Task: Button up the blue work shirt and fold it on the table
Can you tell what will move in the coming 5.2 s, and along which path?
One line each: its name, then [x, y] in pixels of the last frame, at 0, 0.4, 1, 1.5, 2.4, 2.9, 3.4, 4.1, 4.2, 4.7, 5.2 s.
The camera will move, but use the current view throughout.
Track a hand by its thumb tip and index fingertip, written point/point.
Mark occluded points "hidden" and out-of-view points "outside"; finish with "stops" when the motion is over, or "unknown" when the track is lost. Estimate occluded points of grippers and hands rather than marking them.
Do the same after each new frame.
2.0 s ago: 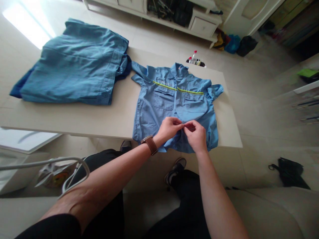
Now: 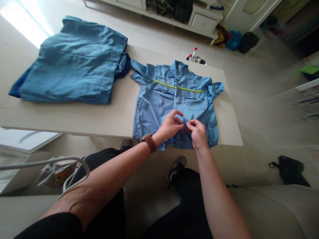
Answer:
blue work shirt with yellow stripe: [176, 104] [177, 105] [177, 113] stops
left hand: [183, 127]/[183, 118] [180, 136]/[180, 131] [179, 151]/[179, 147] [177, 135]/[180, 132] [180, 131]/[181, 130] [179, 127]/[181, 128] [179, 128]/[182, 129] [180, 128]/[184, 127] [181, 127]/[185, 128] [184, 125]/[183, 126] [183, 128]/[185, 124]
right hand: [186, 122]/[188, 124] [185, 125]/[190, 126] [184, 132]/[184, 124] [187, 132]/[185, 125] [189, 130]/[186, 128] [186, 128]/[185, 126] [187, 126]/[186, 125] stops

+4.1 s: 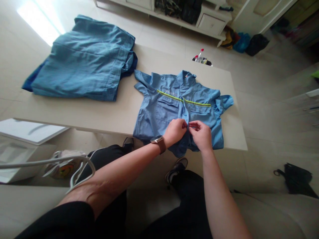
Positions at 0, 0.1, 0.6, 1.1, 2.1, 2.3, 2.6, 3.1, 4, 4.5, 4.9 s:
blue work shirt with yellow stripe: [182, 115] [182, 115] [181, 115] [181, 115] [180, 123] stops
left hand: [183, 128]/[187, 128] [185, 128]/[188, 129] [187, 126]/[187, 126] [187, 129]/[188, 125] [182, 147]/[186, 148] [181, 142]/[183, 143] [180, 132]/[184, 130] [181, 132]/[182, 132] [182, 127]/[186, 128] [185, 127]/[187, 127] [185, 126]/[186, 125]
right hand: [190, 127]/[188, 125] [190, 127]/[189, 125] [190, 125]/[189, 125] [191, 126]/[192, 125] [188, 131]/[187, 130] [189, 130]/[188, 133] [190, 131]/[189, 134] [189, 131]/[188, 135] [188, 127]/[186, 130] [189, 127]/[188, 128] [189, 126]/[190, 128]

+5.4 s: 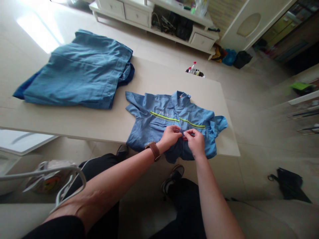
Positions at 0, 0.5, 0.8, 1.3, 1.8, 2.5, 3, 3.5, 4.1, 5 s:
left hand: [181, 136]/[181, 132] [181, 137]/[182, 133] [180, 144]/[183, 142] [178, 151]/[182, 150] [181, 139]/[183, 137] [181, 136]/[184, 136] [182, 133]/[185, 133] [183, 133]/[186, 133] [185, 132]/[187, 133] [185, 130]/[185, 130]
right hand: [184, 132]/[185, 134] [184, 133]/[186, 136] [182, 131]/[187, 133] [187, 136]/[187, 139] [188, 135]/[189, 140] [188, 135]/[188, 138] [187, 132]/[186, 133] stops

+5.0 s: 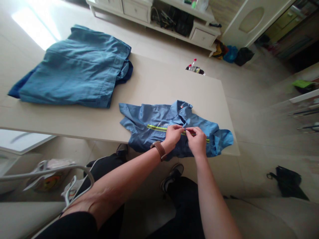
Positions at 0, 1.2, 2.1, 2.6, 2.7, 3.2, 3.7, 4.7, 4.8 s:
left hand: [184, 130]/[184, 129] [184, 131]/[186, 129] [185, 132]/[184, 127] [186, 133]/[185, 127] [187, 133]/[185, 127] [184, 134]/[185, 128] [183, 134]/[184, 128] [181, 134]/[183, 129] [179, 135]/[182, 129]

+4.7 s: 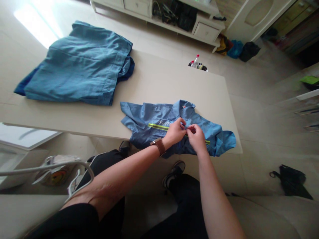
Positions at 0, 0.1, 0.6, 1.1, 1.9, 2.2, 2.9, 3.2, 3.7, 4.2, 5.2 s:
blue work shirt with yellow stripe: [177, 132] [178, 133] [177, 134] [173, 132] [153, 121] [154, 119] [151, 116] [154, 118] [155, 117] [155, 117] [161, 117]
left hand: [183, 132]/[185, 126] [181, 132]/[184, 127] [137, 116]/[136, 111] [130, 100]/[129, 101] [130, 105]/[131, 88] [150, 135]/[157, 125] [155, 137]/[159, 130] [155, 137]/[157, 130] [154, 138]/[158, 130] [155, 138]/[157, 128] [166, 145]/[169, 133]
right hand: [187, 128]/[188, 129] [185, 129]/[186, 129] [178, 131]/[183, 126] [174, 126]/[181, 121] [157, 104]/[166, 100] [158, 101]/[166, 97] [171, 89]/[170, 89] [178, 96]/[179, 97] [168, 96]/[172, 91] [171, 90]/[176, 85] [209, 118]/[209, 120]

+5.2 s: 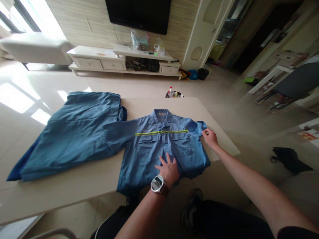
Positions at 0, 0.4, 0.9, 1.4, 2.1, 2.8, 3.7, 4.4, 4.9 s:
blue work shirt with yellow stripe: [163, 147] [163, 147] [163, 149] [164, 149] [164, 150] [163, 149] [165, 149] [170, 149] [168, 147]
left hand: [179, 174]/[175, 159] [178, 172]/[176, 160] [179, 173]/[176, 163] [179, 173]/[177, 164] [179, 174]/[177, 165] [179, 174]/[177, 165] [116, 133]/[112, 132] [159, 146]/[160, 137] [148, 124]/[149, 124]
right hand: [201, 133]/[202, 135] [200, 134]/[200, 130] [209, 136]/[211, 138] [208, 135]/[210, 134] [188, 147]/[183, 138] [194, 151]/[189, 142] stops

